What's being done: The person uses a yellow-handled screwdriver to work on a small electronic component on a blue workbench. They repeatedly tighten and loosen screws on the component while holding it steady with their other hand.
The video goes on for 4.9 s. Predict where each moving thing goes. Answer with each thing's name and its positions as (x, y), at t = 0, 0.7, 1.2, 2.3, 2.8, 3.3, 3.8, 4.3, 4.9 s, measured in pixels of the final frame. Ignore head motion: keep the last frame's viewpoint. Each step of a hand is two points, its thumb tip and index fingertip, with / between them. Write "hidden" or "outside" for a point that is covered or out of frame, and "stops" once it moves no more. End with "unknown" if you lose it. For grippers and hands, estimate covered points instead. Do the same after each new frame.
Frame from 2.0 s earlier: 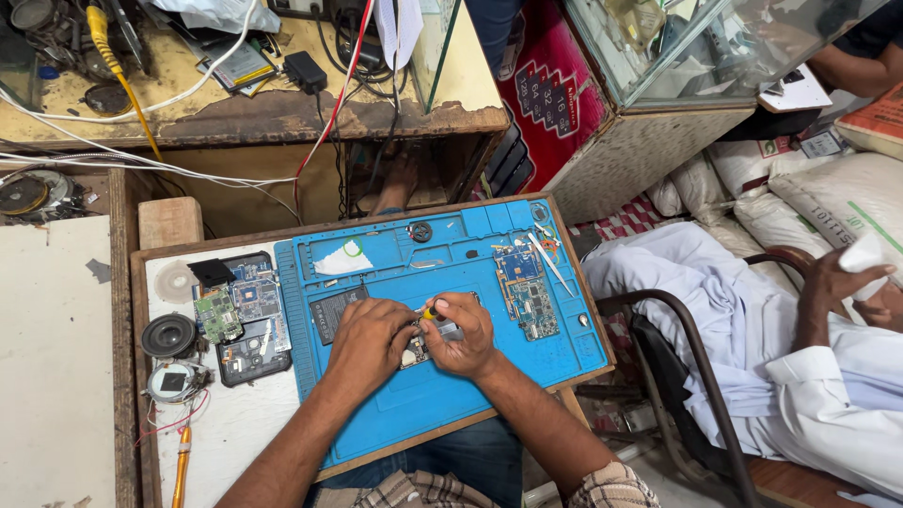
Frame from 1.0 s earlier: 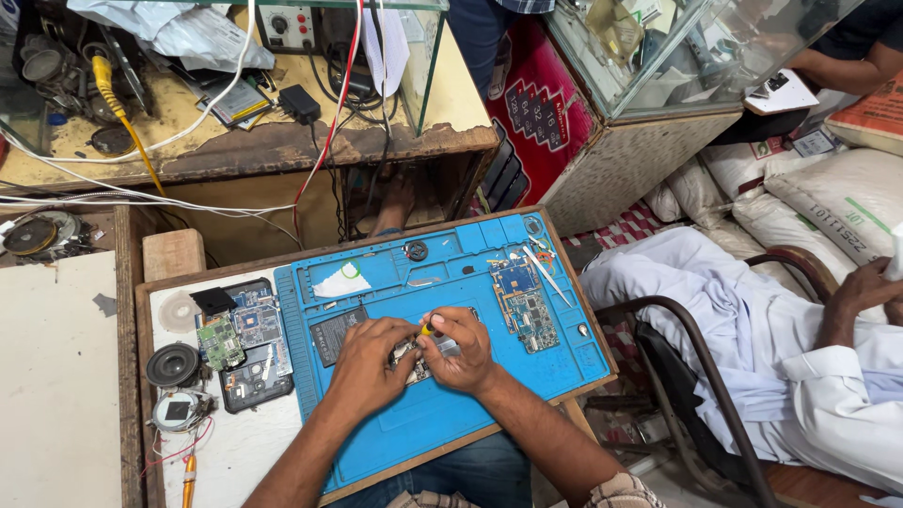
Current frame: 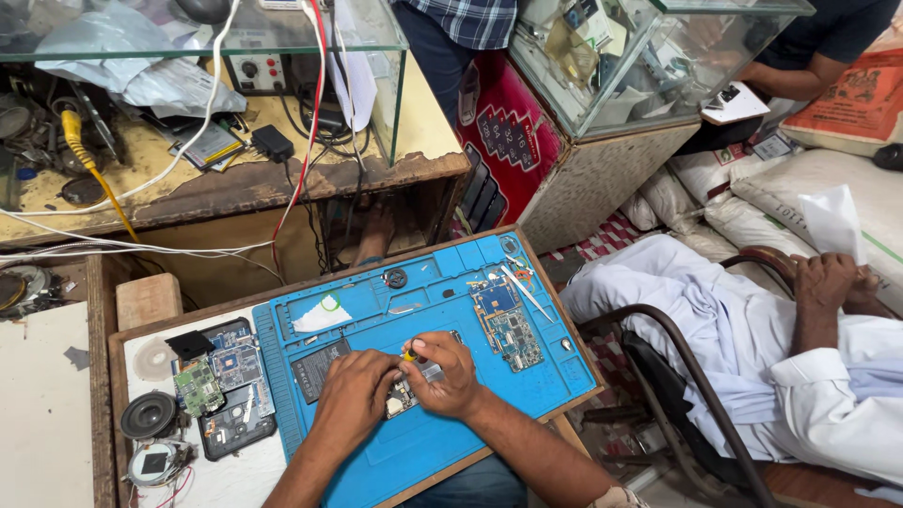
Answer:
left hand: (398, 373)/(399, 366) (399, 380)/(399, 367) (401, 379)/(397, 369) (402, 384)/(400, 355) (394, 386)/(393, 366) (395, 387)/(393, 367) (393, 385)/(392, 364) (402, 373)/(404, 342) (404, 374)/(402, 341)

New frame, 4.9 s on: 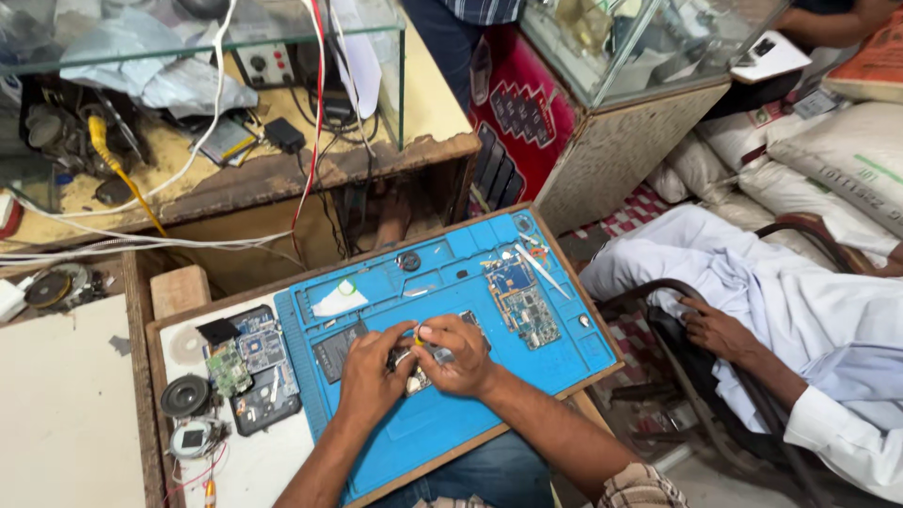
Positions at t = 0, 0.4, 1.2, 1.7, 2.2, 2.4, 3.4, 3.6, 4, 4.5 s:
left hand: (415, 356)/(412, 323) (417, 362)/(410, 328) (417, 359)/(410, 331) (416, 362)/(412, 320) (415, 360)/(408, 331) (415, 363)/(407, 330) (413, 365)/(410, 335) (413, 367)/(409, 334) (412, 366)/(411, 348) (412, 369)/(408, 349)

